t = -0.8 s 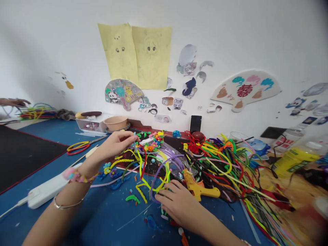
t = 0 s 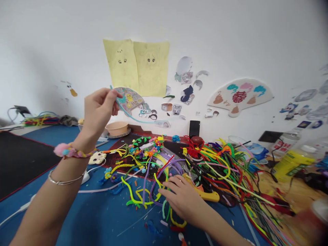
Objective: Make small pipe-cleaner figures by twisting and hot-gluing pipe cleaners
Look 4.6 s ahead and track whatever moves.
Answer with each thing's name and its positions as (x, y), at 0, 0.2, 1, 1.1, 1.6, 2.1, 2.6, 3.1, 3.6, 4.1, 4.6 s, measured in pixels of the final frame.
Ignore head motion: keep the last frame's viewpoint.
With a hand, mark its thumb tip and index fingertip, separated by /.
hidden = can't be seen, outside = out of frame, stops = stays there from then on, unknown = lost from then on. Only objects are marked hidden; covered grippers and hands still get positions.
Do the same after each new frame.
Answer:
light blue pipe cleaner: (134, 118) (150, 114) (165, 163) (167, 170) (161, 171) (150, 166) (178, 159) (194, 171) (196, 176) (195, 174) (209, 181)
left hand: (115, 91)/(122, 97) (119, 109)/(126, 110) (174, 194)/(183, 192) (174, 195)/(183, 194) (176, 189)/(172, 189) (176, 186)/(178, 193) (173, 181)/(173, 189) (176, 193)/(173, 198) (176, 198)/(173, 203) (179, 201)/(176, 211) (179, 199)/(177, 208)
right hand: (168, 197)/(159, 192) (169, 195)/(160, 184) (183, 198)/(174, 190) (181, 201)/(174, 195) (180, 193)/(177, 190) (179, 194)/(177, 193) (176, 193)/(173, 192) (180, 194)/(175, 192) (179, 196)/(174, 193) (185, 198)/(175, 195) (189, 191)/(182, 190)

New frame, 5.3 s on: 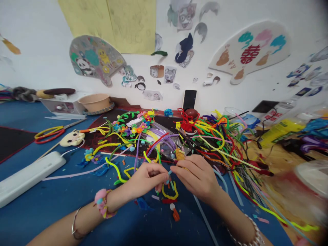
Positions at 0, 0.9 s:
left hand: (170, 176)/(167, 184) (167, 172)/(166, 177)
right hand: (178, 171)/(172, 169) (171, 172)/(167, 170)

